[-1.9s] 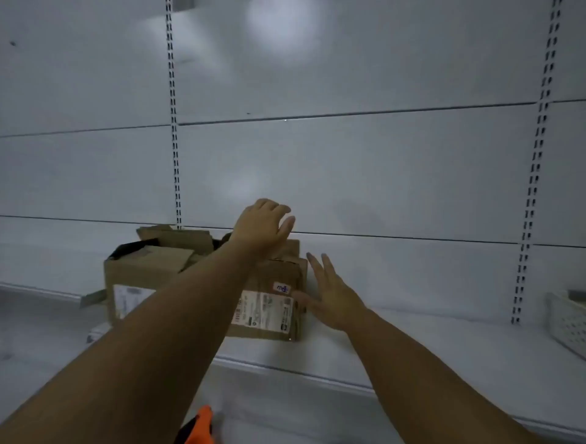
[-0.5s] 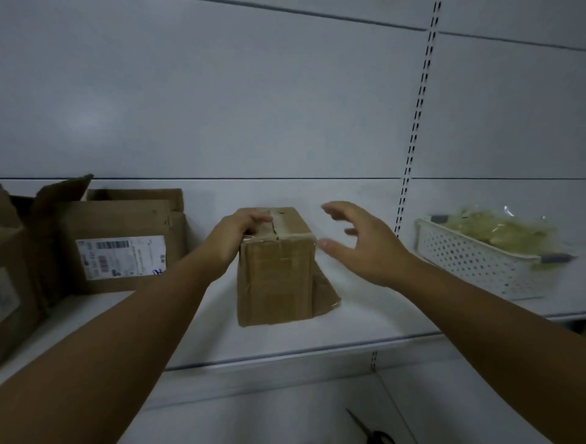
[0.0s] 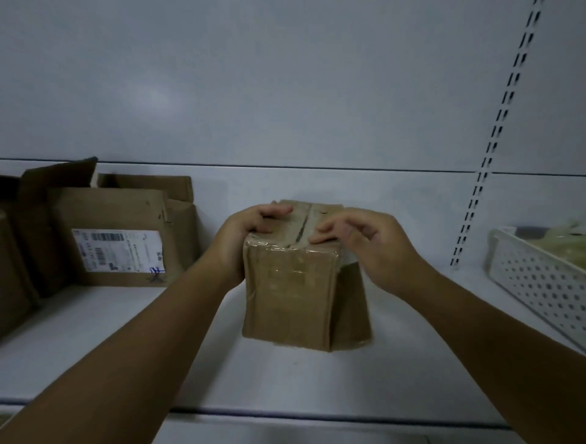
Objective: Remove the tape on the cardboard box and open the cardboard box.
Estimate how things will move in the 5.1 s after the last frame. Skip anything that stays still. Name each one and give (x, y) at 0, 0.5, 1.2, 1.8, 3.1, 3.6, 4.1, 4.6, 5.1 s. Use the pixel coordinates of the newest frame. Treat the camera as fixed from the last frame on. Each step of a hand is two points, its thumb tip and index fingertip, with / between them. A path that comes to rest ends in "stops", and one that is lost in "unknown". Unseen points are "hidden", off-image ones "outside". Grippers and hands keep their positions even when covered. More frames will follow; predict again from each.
cardboard box with white label and red-edged sticker: (295, 275) (328, 275) (392, 272) (389, 269) (358, 279) (353, 274) (357, 273) stops
strip of clear packing tape: (298, 233) (298, 233) (298, 233) (298, 233) (328, 234) (327, 228) (323, 237) (320, 236) (327, 237)
left hand: (269, 230)/(294, 213) (315, 219)/(326, 203) (381, 258)/(352, 196) (350, 243)/(331, 268) (310, 182)/(304, 214) (342, 249)/(323, 202) (351, 246)/(331, 269) (324, 239)/(322, 265) (341, 236)/(316, 275)
right hand: (322, 226)/(314, 230) (335, 265)/(323, 233) (348, 239)/(351, 221) (357, 235)/(359, 229) (371, 249)/(361, 245) (346, 261)/(342, 241) (346, 269)/(341, 238) (347, 258)/(340, 243) (352, 258)/(347, 241)

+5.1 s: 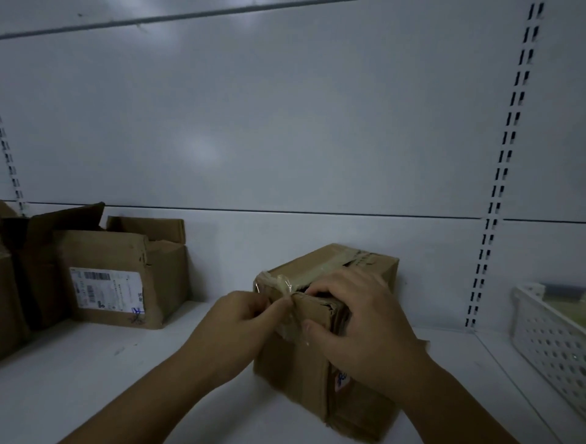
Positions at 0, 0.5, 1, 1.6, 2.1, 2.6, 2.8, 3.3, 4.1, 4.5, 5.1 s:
cardboard box with white label and red-edged sticker: (327, 337) (329, 329) (333, 338) (333, 341) (336, 342) (332, 340) (332, 341) (335, 341) (334, 343) (319, 335) (296, 334)
strip of clear packing tape: (282, 291) (289, 292) (290, 299) (283, 294) (288, 295) (291, 287) (288, 290) (293, 299) (287, 297) (293, 297) (254, 252)
left hand: (293, 292)/(270, 333) (299, 297)/(284, 335) (285, 289)/(305, 314) (328, 321)/(298, 322) (307, 294)/(293, 327) (301, 299)/(283, 325) (294, 286)/(293, 318) (314, 319)/(292, 341) (310, 334)/(277, 327) (301, 311)/(280, 322) (251, 255)/(228, 261)
right hand: (301, 318)/(301, 297) (296, 320)/(297, 293) (309, 315)/(304, 290) (305, 338)/(300, 295) (309, 332)/(305, 299) (307, 334)/(317, 304) (310, 347)/(317, 306) (311, 344)/(317, 307) (313, 333)/(314, 310) (297, 323)/(315, 312) (292, 333)/(325, 322)

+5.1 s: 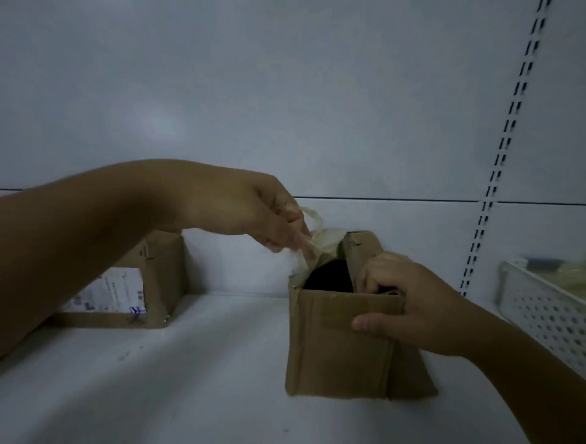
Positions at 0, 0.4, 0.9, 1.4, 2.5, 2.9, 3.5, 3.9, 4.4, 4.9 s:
cardboard box with white label and red-edged sticker: (346, 322) (352, 327) (349, 326) (350, 327) (344, 327) (346, 326) (342, 332) (312, 332) (269, 340) (268, 336)
strip of clear packing tape: (316, 243) (328, 256) (324, 265) (318, 271) (326, 248) (331, 240) (373, 231) (446, 198) (400, 200) (413, 269)
left hand: (313, 246)/(286, 253) (339, 214)/(335, 267) (323, 325)/(293, 294) (296, 313)/(305, 284) (299, 219)/(306, 210) (314, 274)/(319, 273) (370, 346)/(355, 292) (255, 300)/(262, 273) (316, 246)/(317, 256) (333, 252)/(332, 267)
right hand: (348, 323)/(370, 308) (305, 299)/(302, 233) (310, 288)/(316, 285) (315, 306)/(308, 291) (309, 255)/(306, 276) (314, 251)/(311, 273) (376, 202)/(350, 215) (446, 177)/(418, 189) (403, 171)/(371, 185) (374, 287)/(367, 295)

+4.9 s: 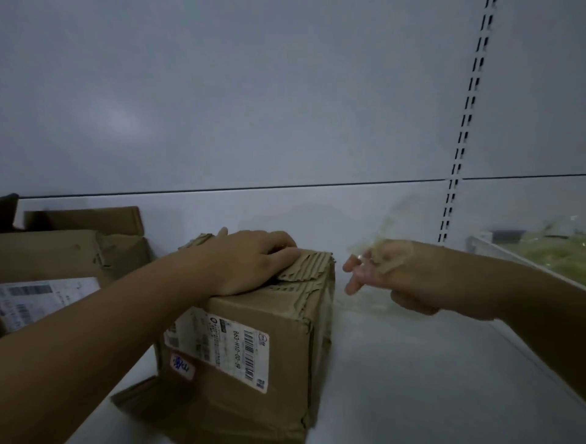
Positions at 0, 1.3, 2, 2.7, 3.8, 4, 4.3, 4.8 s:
cardboard box with white label and red-edged sticker: (245, 334) (255, 346) (280, 306) stops
strip of clear packing tape: (383, 252) (476, 258) (537, 185) outside (582, 248) outside hidden hidden
left hand: (303, 241)/(304, 257) (357, 264)/(349, 263) (533, 178)/(552, 170) (579, 165)/(577, 190) (534, 246)/(533, 240) (536, 226)/(540, 226) (554, 215)/(535, 224) (294, 227)/(283, 250)
right hand: (345, 274)/(340, 283) (457, 274)/(446, 293) (585, 200)/(571, 166) outside outside/(574, 251) outside/(578, 244) outside (448, 202)/(432, 201)

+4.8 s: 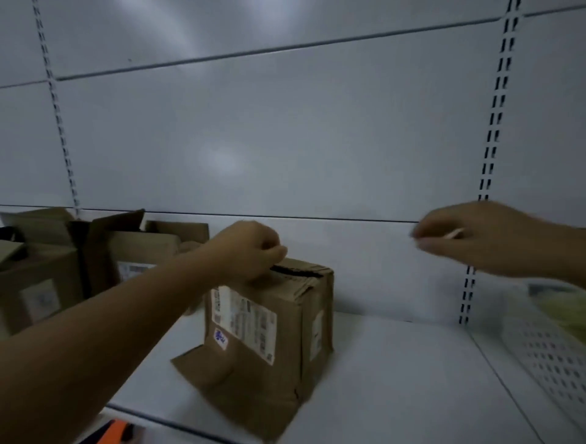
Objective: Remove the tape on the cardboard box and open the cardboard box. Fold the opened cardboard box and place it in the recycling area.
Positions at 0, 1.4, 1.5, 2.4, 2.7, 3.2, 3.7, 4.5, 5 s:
cardboard box with white label and red-edged sticker: (266, 330) (281, 351) (278, 336) (320, 386) (307, 378) (505, 272) hidden hidden hidden
left hand: (290, 247)/(282, 263) (246, 393)/(280, 349) (240, 382)/(268, 373) (280, 337)/(281, 313) (282, 326)/(275, 318) (433, 226)/(403, 208) outside unknown
right hand: (413, 241)/(407, 239) (264, 330)/(276, 318) (273, 290)/(284, 314) (325, 352)/(315, 337) (356, 361)/(342, 334) outside unknown

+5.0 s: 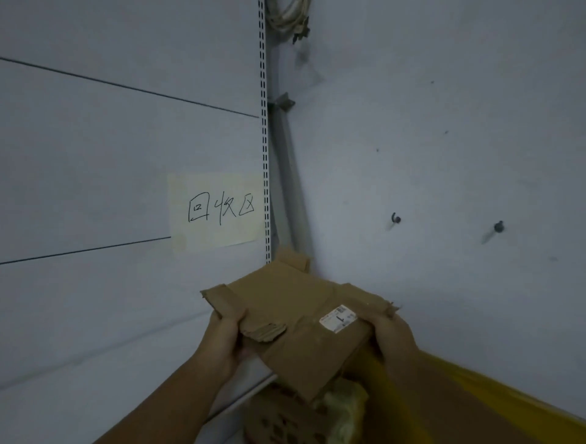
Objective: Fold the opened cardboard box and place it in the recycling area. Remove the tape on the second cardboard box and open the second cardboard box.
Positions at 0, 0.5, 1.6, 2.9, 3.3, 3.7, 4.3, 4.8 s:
cardboard box with white label and red-edged sticker: (300, 320) (278, 320) (276, 318) hidden hidden hidden hidden hidden
left hand: (250, 300)/(249, 289) (240, 301)/(241, 301) (207, 324)/(182, 316) unknown
right hand: (357, 312)/(361, 313) (296, 294)/(305, 275) (268, 307)/(271, 314) unknown

